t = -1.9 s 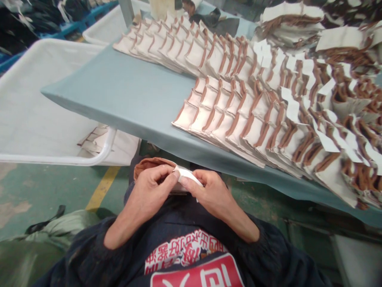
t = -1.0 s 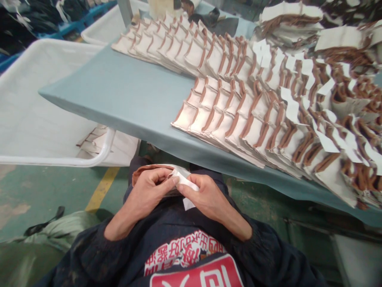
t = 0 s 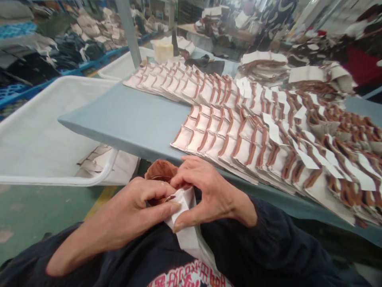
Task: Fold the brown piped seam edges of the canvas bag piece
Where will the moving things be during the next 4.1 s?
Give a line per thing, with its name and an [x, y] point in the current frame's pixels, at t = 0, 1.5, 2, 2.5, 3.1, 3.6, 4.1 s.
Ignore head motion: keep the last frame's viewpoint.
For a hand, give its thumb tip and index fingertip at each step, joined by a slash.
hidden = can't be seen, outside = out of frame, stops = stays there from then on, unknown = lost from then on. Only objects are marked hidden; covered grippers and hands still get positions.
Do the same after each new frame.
cream canvas bag piece with brown trim and white label: [179, 203] [182, 193] [184, 195] [184, 196] [180, 192] [181, 198] [177, 198]
left hand: [180, 204]/[162, 222] [176, 192]/[185, 191] [172, 184]/[179, 190] [175, 190]/[180, 196] [174, 202]/[186, 194] [166, 203]/[183, 187] [186, 204]/[174, 219]
right hand: [165, 234]/[174, 191] [185, 193]/[197, 194] [181, 192]/[194, 193] [181, 194]/[192, 196] [182, 193]/[191, 202] [182, 199]/[198, 207] [187, 212]/[198, 221]

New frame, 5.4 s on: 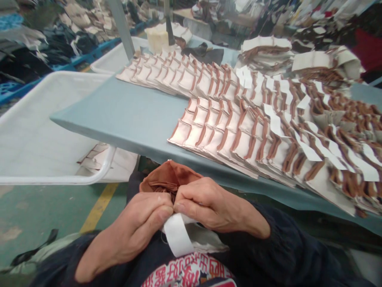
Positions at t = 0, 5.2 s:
cream canvas bag piece with brown trim: [183, 128] [186, 116]
left hand: [172, 204]/[166, 225] [176, 124]/[175, 127]
right hand: [173, 206]/[187, 219] [199, 155]/[195, 154]

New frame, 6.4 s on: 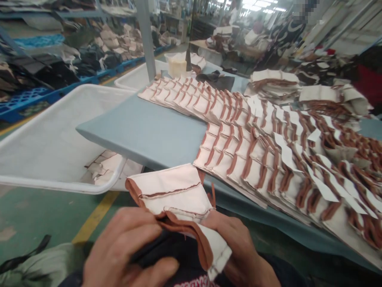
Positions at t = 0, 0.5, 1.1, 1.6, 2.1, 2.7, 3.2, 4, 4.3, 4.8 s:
cream canvas bag piece with brown trim: [176, 209] [191, 237] [185, 213] [183, 223] [184, 224] [185, 224] [187, 224] [187, 228] [186, 227] [186, 223]
right hand: [201, 240]/[200, 240] [211, 265]/[204, 261] [192, 231]/[196, 229] [188, 234]/[194, 229] [187, 238]/[196, 233] [193, 232]/[195, 229] [195, 231]/[194, 236] [197, 233]/[199, 241] [192, 230]/[195, 234] [193, 226]/[197, 231]

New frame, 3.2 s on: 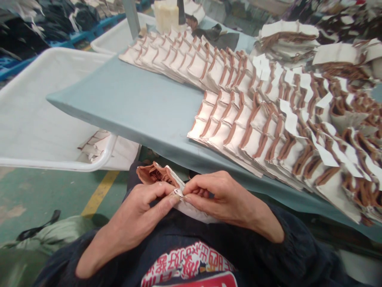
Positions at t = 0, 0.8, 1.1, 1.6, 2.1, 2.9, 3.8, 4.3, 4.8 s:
cream canvas bag piece with brown trim: [176, 191] [177, 195] [175, 194] [175, 191] [176, 190] [178, 192] [182, 192] [184, 191] [185, 190]
left hand: [177, 194]/[176, 209] [176, 198]/[177, 212] [173, 192]/[173, 209] [176, 190]/[174, 202] [178, 188]/[177, 201] [178, 193]/[176, 207] [181, 193]/[185, 201] [184, 189]/[187, 201] [184, 194]/[190, 199]
right hand: [185, 197]/[184, 202] [187, 200]/[188, 206] [182, 197]/[185, 200] [183, 193]/[186, 198] [183, 189]/[181, 194] [186, 189]/[187, 195] [192, 193]/[192, 197] [192, 190]/[190, 193] [189, 191]/[196, 200]

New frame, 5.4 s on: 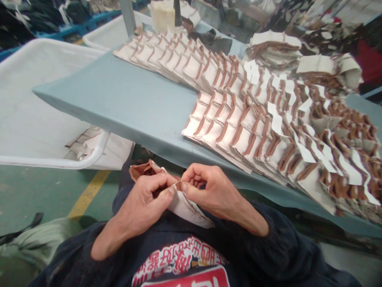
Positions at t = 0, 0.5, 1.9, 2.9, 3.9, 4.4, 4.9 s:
cream canvas bag piece with brown trim: [175, 193] [172, 199] [177, 169] [162, 179] [170, 179] stops
left hand: [172, 188]/[179, 198] [173, 189]/[174, 204] [171, 179]/[164, 199] [165, 177]/[170, 194] [170, 174]/[170, 195] [173, 174]/[173, 192] [176, 178]/[175, 190]
right hand: [182, 186]/[183, 190] [180, 193]/[178, 190] [183, 185]/[186, 173] [176, 185]/[176, 179] [182, 183]/[181, 195] [185, 181]/[186, 194] [182, 178]/[184, 186]

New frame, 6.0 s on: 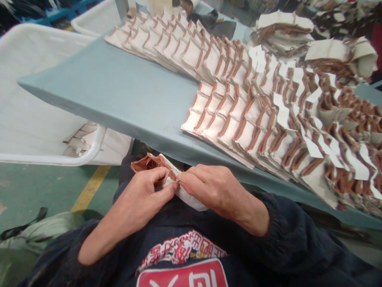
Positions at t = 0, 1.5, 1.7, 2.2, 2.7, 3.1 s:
cream canvas bag piece with brown trim: [171, 179] [174, 177] [171, 177] [176, 187] [167, 177] [165, 176]
right hand: [182, 183]/[184, 187] [183, 178]/[188, 188] [185, 176]/[184, 182] [188, 188]/[187, 186] [174, 189]/[179, 190] [170, 189]/[181, 192]

